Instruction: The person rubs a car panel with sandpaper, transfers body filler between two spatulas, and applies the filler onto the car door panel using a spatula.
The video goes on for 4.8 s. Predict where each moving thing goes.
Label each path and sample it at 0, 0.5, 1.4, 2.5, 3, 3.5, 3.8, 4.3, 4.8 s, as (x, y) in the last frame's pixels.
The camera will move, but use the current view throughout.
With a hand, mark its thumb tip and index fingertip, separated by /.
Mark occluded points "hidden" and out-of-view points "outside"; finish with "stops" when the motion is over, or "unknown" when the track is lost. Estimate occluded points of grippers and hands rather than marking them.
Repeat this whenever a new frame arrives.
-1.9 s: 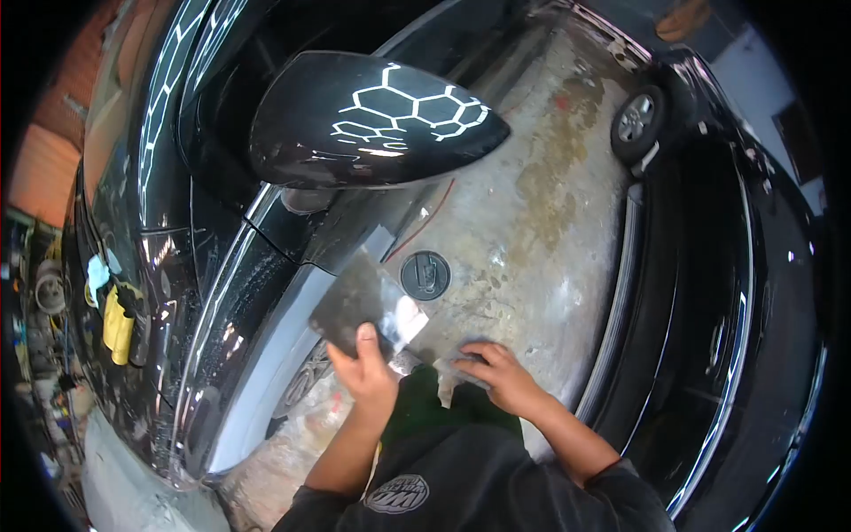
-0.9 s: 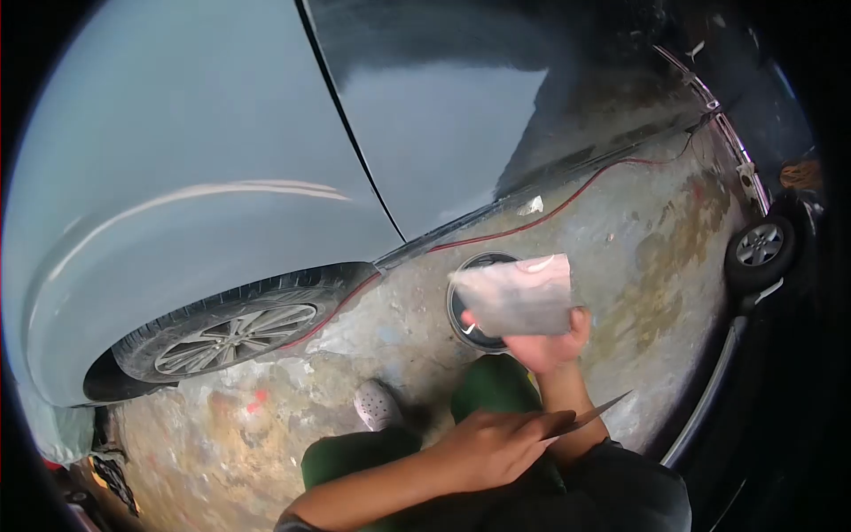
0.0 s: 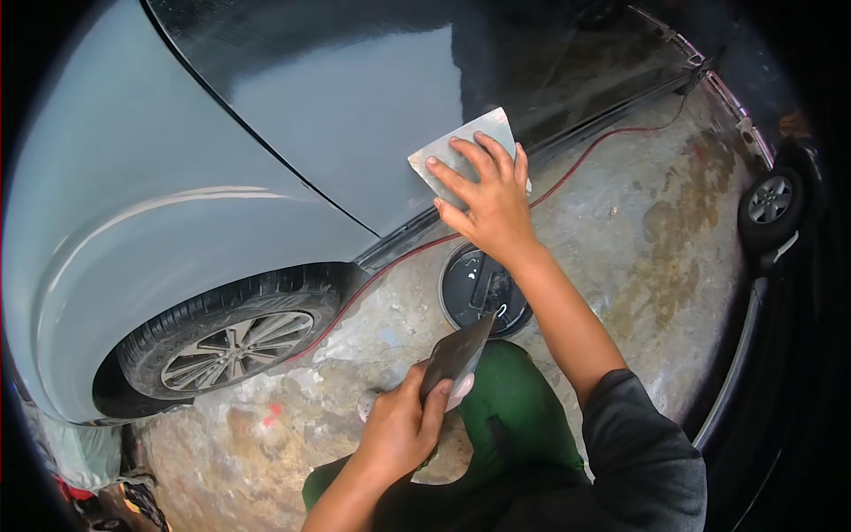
dark metal spatula: (455, 360) (449, 358) (398, 336) (369, 327) (352, 328) (353, 326) (355, 328) (344, 337) (350, 334)
silver metal spatula: (465, 160) (461, 158) (470, 213) (461, 342) (469, 123) (458, 144) (457, 109) (450, 152) (453, 200)
left hand: (446, 383)/(435, 372) (440, 381)/(429, 369) (392, 348)/(386, 334) (375, 353)/(345, 326) (354, 355)/(331, 329) (354, 354)/(331, 328) (356, 355)/(334, 328) (344, 367)/(317, 339) (349, 360)/(327, 335)
right hand: (442, 204)/(434, 168) (438, 204)/(431, 167) (457, 249)/(448, 220) (470, 396)/(445, 358) (440, 179)/(432, 128) (432, 192)/(424, 146) (430, 169)/(420, 117) (425, 196)/(418, 158) (441, 237)/(432, 208)

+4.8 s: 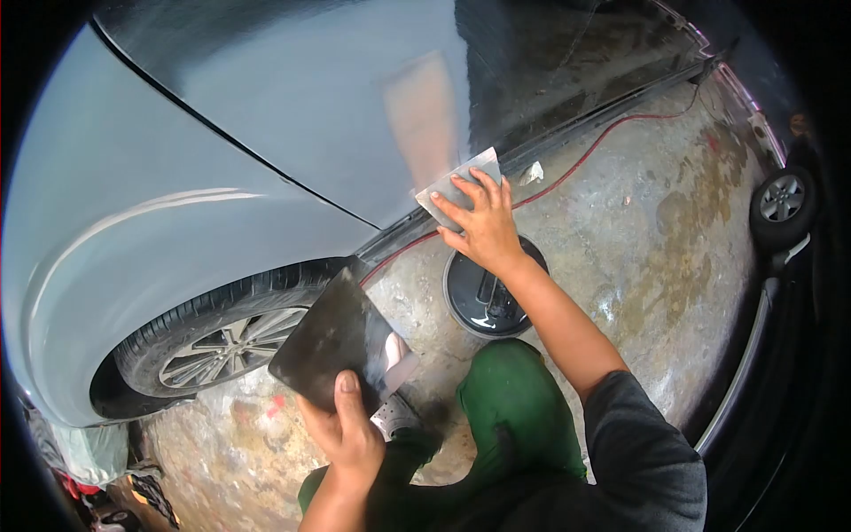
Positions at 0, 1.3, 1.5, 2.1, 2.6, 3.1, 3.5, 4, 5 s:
dark metal spatula: (343, 347) (367, 344) (312, 346) (334, 340) (326, 341) (346, 329) (390, 323) (359, 344) (303, 351)
silver metal spatula: (460, 190) (455, 357) (483, 251) (459, 89) (453, 149) (467, 205) (462, 374) (466, 339) (457, 194)
left hand: (342, 377)/(318, 349) (370, 377)/(348, 348) (328, 382)/(294, 349) (334, 370)/(306, 339) (328, 377)/(288, 347) (342, 356)/(325, 332) (381, 329)/(378, 309) (362, 378)/(343, 351) (308, 385)/(274, 357)
right hand: (447, 230)/(437, 199) (467, 415)/(438, 376) (471, 321)/(457, 269) (425, 158)/(413, 94) (432, 200)/(421, 159) (453, 247)/(444, 213) (484, 429)/(451, 379) (469, 408)/(446, 363) (440, 228)/(432, 197)

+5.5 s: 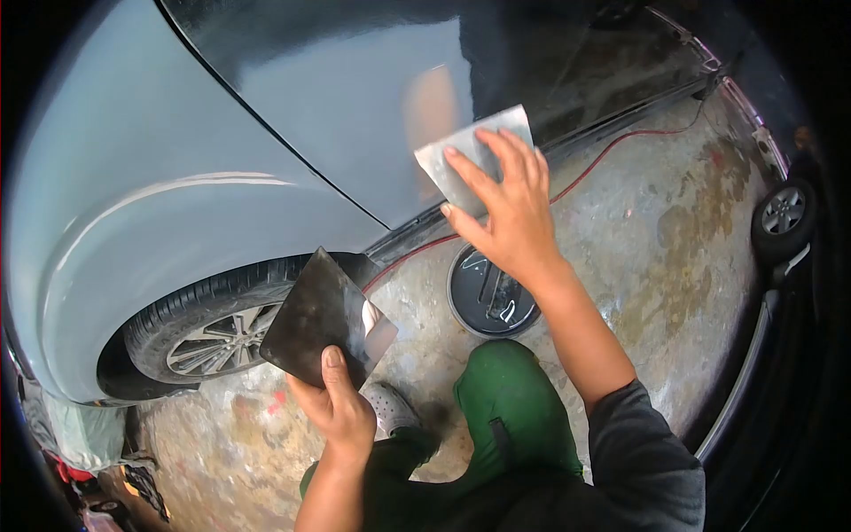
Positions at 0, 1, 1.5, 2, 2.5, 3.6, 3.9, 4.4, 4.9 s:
dark metal spatula: (326, 325) (328, 329) (357, 309) (385, 322) (346, 323) (344, 321) (377, 313) (350, 311) (354, 324)
silver metal spatula: (476, 162) (460, 184) (475, 238) (470, 332) (467, 120) (464, 209) (473, 295) (490, 299) (442, 350)
left hand: (327, 357)/(304, 328) (326, 359)/(297, 331) (352, 328)/(342, 307) (366, 328)/(360, 310) (340, 345)/(327, 322) (336, 343)/(320, 321) (362, 321)/(356, 304) (349, 336)/(335, 314) (357, 355)/(338, 326)
right hand: (454, 209)/(451, 157) (442, 221)/(437, 188) (464, 273)/(461, 234) (476, 373)/(455, 328) (441, 179)/(436, 120) (452, 245)/(446, 214) (475, 339)/(463, 279) (489, 353)/(474, 309) (453, 393)/(430, 353)

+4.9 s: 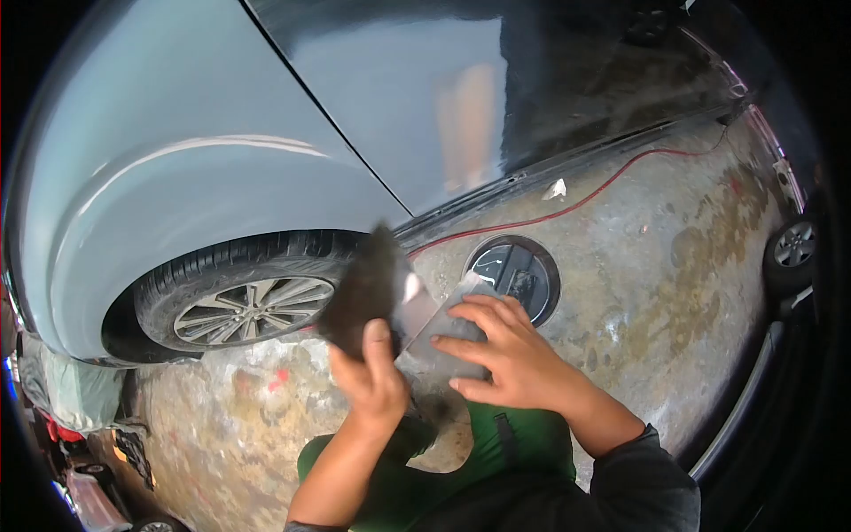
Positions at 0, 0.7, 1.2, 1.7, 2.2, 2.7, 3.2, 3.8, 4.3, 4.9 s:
dark metal spatula: (375, 297) (363, 298) (344, 305) (352, 306) (372, 292) (375, 288) (355, 300) (376, 289) (414, 299) (396, 295)
silver metal spatula: (456, 332) (491, 101) (482, 150) (486, 202) (508, 167) (491, 100) (480, 162) (495, 232) (477, 339) (483, 303)
left hand: (375, 327)/(358, 297) (360, 329)/(341, 298) (342, 339)/(317, 305) (350, 339)/(327, 308) (364, 315)/(356, 292) (370, 312)/(356, 286) (347, 321)/(332, 298) (372, 310)/(361, 287) (408, 301)/(408, 287) (394, 327)/(378, 295)
right hand: (462, 377)/(444, 335) (461, 149)/(459, 98) (459, 187)/(455, 150) (471, 233)/(467, 203) (485, 211)/(490, 157) (460, 146)/(462, 96) (459, 201)/(455, 166) (478, 262)/(479, 227) (490, 399)/(464, 347) (477, 367)/(466, 314)

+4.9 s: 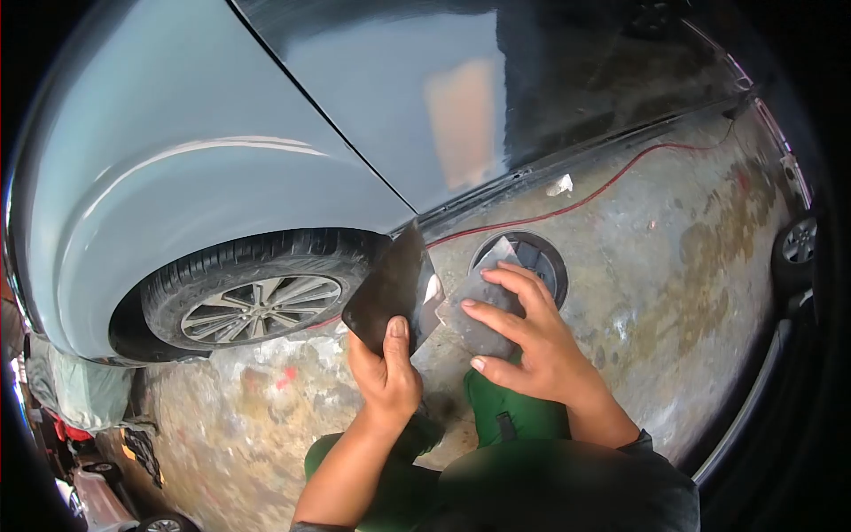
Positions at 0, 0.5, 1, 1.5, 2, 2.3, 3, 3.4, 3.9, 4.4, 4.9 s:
dark metal spatula: (396, 293) (355, 296) (355, 298) (352, 302) (351, 302) (364, 293) (388, 284) (381, 290) (356, 297) (346, 295) (355, 299)
silver metal spatula: (484, 301) (505, 220) (492, 193) (494, 196) (489, 190) (502, 211) (505, 293) (456, 338) (496, 164) (488, 188) (505, 149)
left hand: (394, 324)/(378, 293) (351, 333)/(322, 298) (351, 333)/(323, 300) (347, 335)/(320, 302) (346, 334)/(322, 302) (358, 321)/(340, 292) (386, 307)/(374, 283) (373, 320)/(360, 290) (351, 328)/(331, 294) (340, 326)/(324, 296) (346, 326)/(336, 298)
right hand: (478, 366)/(467, 312) (484, 258)/(483, 221) (474, 226)/(470, 195) (477, 228)/(472, 197) (470, 225)/(467, 193) (484, 244)/(482, 212) (503, 342)/(492, 298) (465, 375)/(449, 333) (472, 206)/(468, 168) (469, 220)/(465, 189) (480, 197)/(478, 151)

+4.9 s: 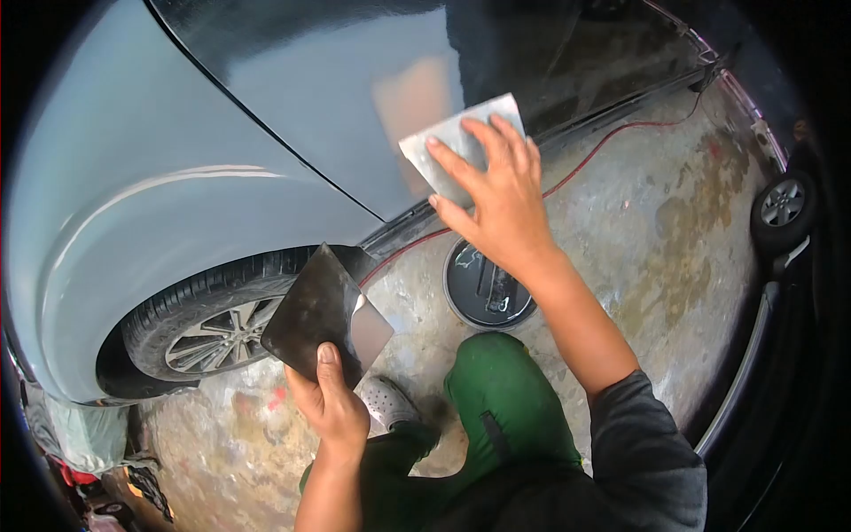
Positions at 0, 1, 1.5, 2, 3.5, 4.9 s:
dark metal spatula: (326, 321) (341, 309) (347, 313) (367, 297) (341, 317) (426, 342)
silver metal spatula: (464, 149) (448, 153) (464, 203) (428, 342) (462, 228) (401, 97)
left hand: (320, 349)/(307, 321) (335, 338)/(315, 308) (342, 339)/(328, 313) (356, 306)/(357, 290) (326, 332)/(319, 310) (416, 360)/(406, 349)
right hand: (443, 201)/(436, 154) (430, 198)/(420, 160) (451, 238)/(443, 206) (454, 400)/(413, 351) (447, 262)/(443, 230) (377, 163)/(361, 113)

